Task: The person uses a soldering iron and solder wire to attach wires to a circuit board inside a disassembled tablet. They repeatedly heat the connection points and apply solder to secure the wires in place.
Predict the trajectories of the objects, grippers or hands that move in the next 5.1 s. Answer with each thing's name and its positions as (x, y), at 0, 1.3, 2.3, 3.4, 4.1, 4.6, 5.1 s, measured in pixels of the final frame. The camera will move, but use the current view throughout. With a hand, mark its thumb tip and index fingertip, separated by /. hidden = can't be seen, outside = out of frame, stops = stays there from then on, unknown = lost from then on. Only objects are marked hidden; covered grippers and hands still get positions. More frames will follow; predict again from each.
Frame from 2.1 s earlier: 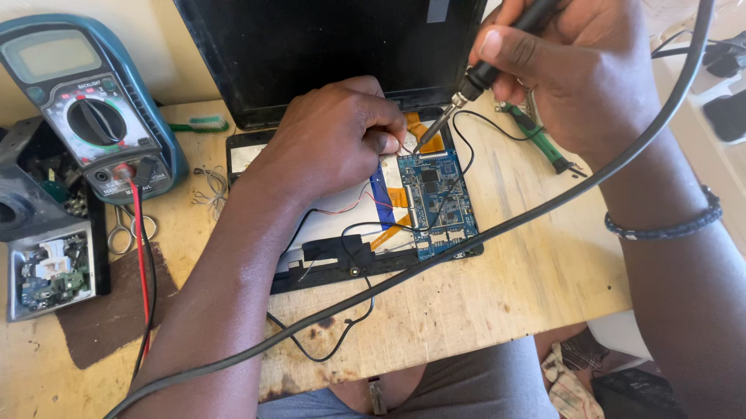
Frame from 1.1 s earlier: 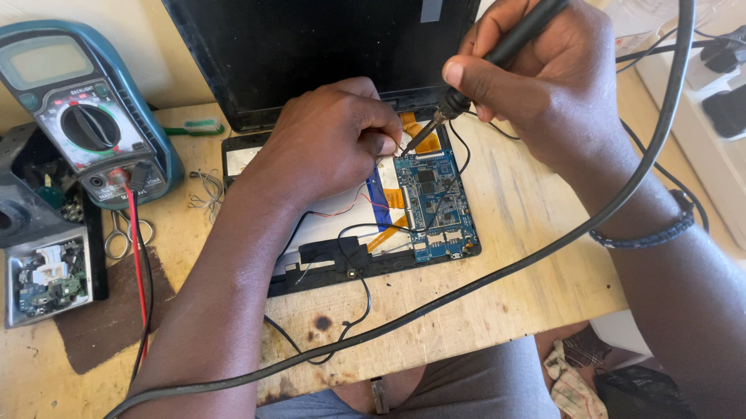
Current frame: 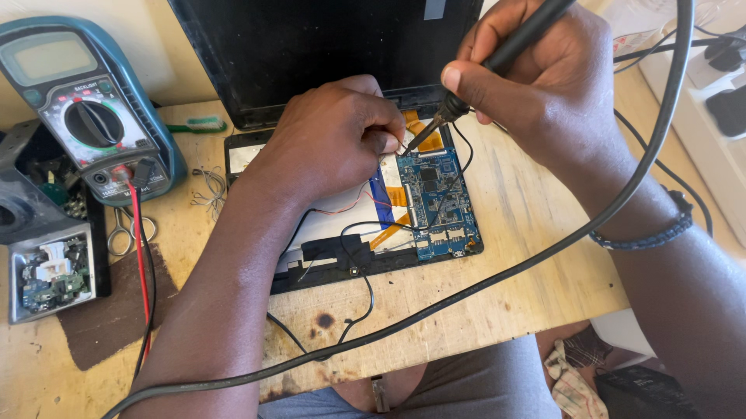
right hand: (451, 71)/(476, 65) (445, 78)/(476, 70) (454, 75)/(480, 71) (447, 80)/(473, 76) (453, 76)/(479, 80) (469, 60)/(489, 67) (474, 54)/(495, 65)

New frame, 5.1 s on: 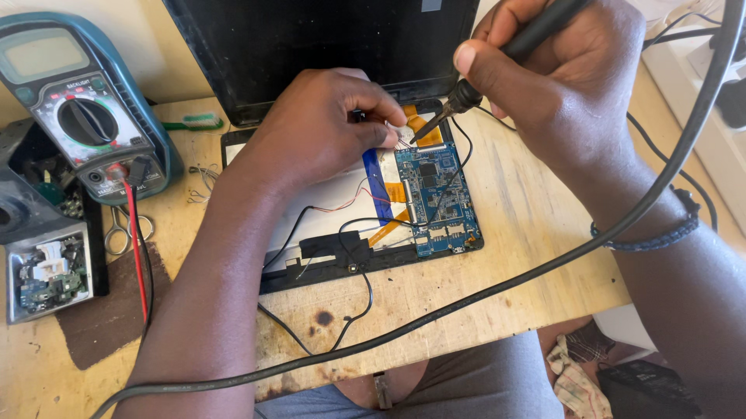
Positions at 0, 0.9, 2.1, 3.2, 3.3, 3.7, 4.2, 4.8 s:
black soldering iron: (471, 90) (473, 87) (477, 83) (467, 92) (465, 92) (462, 97) stops
left hand: (398, 139)/(401, 125) (381, 112)/(391, 107) (389, 116)/(394, 113) (403, 136)/(400, 132) stops
right hand: (471, 47)/(492, 57) (470, 41)/(492, 52) (472, 36)/(497, 45) (462, 53)/(485, 65) (461, 53)/(482, 68) (455, 57)/(480, 66) (456, 60)/(477, 66) (455, 63)/(478, 73)

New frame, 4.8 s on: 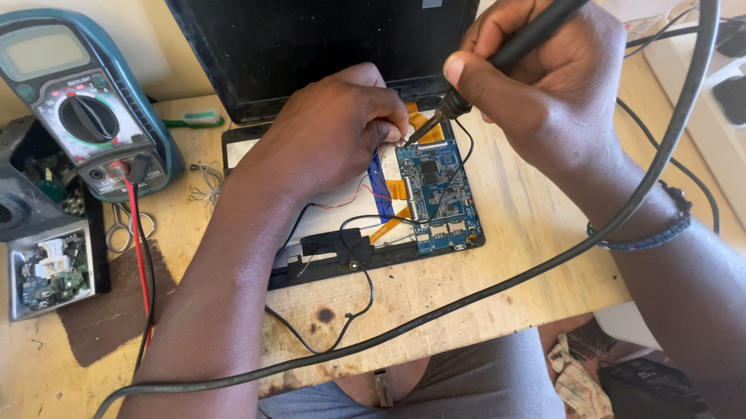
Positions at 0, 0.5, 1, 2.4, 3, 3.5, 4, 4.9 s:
right hand: (458, 61)/(482, 71) (458, 61)/(483, 73) (459, 65)/(481, 72) (441, 70)/(469, 65) (442, 71)/(468, 74) (447, 76)/(475, 77) (460, 64)/(486, 71) (451, 66)/(479, 77)

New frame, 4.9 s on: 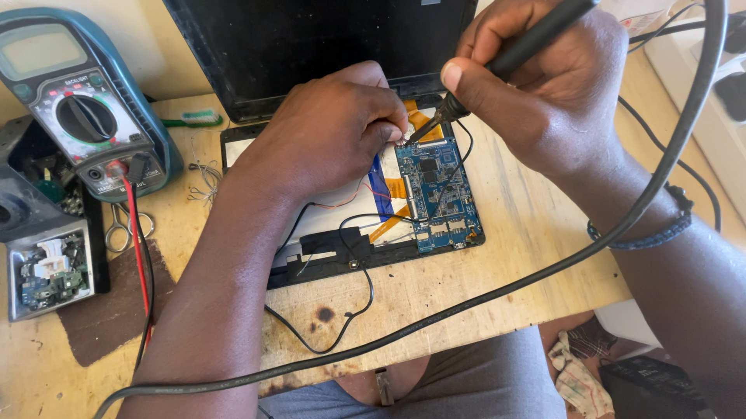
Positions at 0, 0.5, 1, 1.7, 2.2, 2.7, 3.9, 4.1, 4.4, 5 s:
right hand: (449, 62)/(478, 74) (449, 69)/(475, 74) (447, 76)/(475, 78) (443, 73)/(472, 75) (439, 77)/(470, 73) (446, 77)/(476, 77) (456, 70)/(481, 78) (455, 72)/(479, 76) (451, 67)/(476, 74) (451, 79)/(479, 86)

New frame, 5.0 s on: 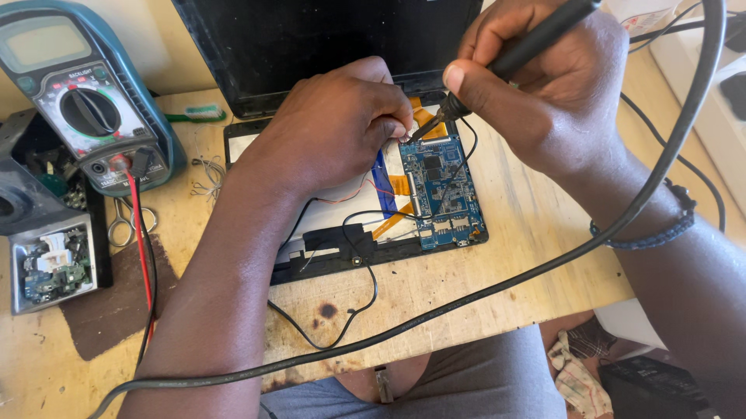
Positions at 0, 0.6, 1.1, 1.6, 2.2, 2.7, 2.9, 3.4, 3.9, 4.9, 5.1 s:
black soldering iron: (462, 100) (461, 95) (473, 85) (488, 76) (485, 79) (488, 78) (483, 77) (499, 78) (500, 63) outside (538, 4)
thin red and black wires: (407, 135) (406, 134) (406, 133) (407, 132) (404, 133) (402, 132) (393, 126) (398, 128) stops
coil of silver solder wire: (207, 177) (207, 177) (207, 177) (207, 177) (207, 177) (207, 177) (207, 177) (207, 177) (219, 193) (365, 54) (411, 50)
left hand: (407, 132)/(410, 124) (404, 131)/(407, 124) (405, 129)/(407, 122) (404, 129)/(407, 121) (406, 123)/(402, 119) (403, 121)/(397, 118) (389, 105)/(392, 98) (201, 86)/(194, 116) (184, 112)/(194, 143) (354, 76)/(368, 34) (380, 65)/(399, 60)
right hand: (458, 73)/(486, 80) (457, 65)/(481, 69) (472, 42)/(496, 56) (487, 31)/(513, 44) (485, 33)/(509, 47) (489, 30)/(514, 44) (496, 37)/(517, 50) (517, 51)/(519, 65) (517, 23)/(529, 43) outside outside

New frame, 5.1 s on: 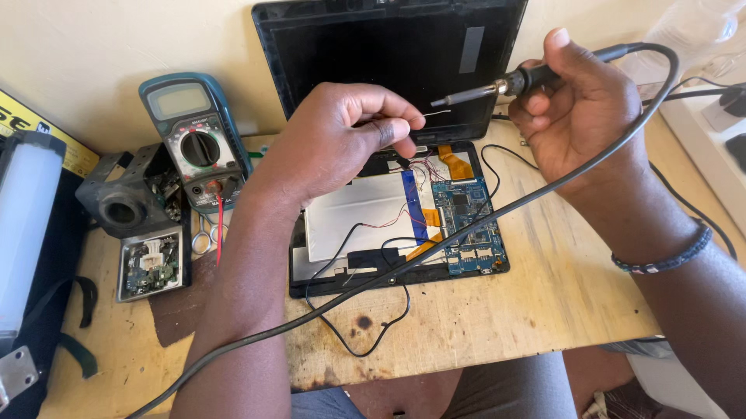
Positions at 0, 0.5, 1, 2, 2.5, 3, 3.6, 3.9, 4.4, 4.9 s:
black soldering iron: (528, 79) (524, 83) (520, 83) (521, 85) (530, 102) (516, 116) (498, 127) (494, 130) stops
coil of silver solder wire: (429, 114) (409, 115) (405, 117) (358, 130) (302, 175) (251, 215) stops
left hand: (406, 125)/(420, 121) (392, 124)/(401, 122) (389, 124)/(396, 123) (341, 142)/(344, 141) (348, 136)/(351, 125) (433, 164)/(435, 160) (438, 169)/(432, 165) stops
right hand: (562, 35)/(555, 56) (558, 43)/(552, 60) (554, 45)/(550, 59) (558, 43)/(553, 64) (545, 66)/(556, 67) (515, 87)/(533, 93) (489, 108)/(509, 112) (486, 109)/(506, 114) (482, 113)/(502, 119) (482, 113)/(498, 112)

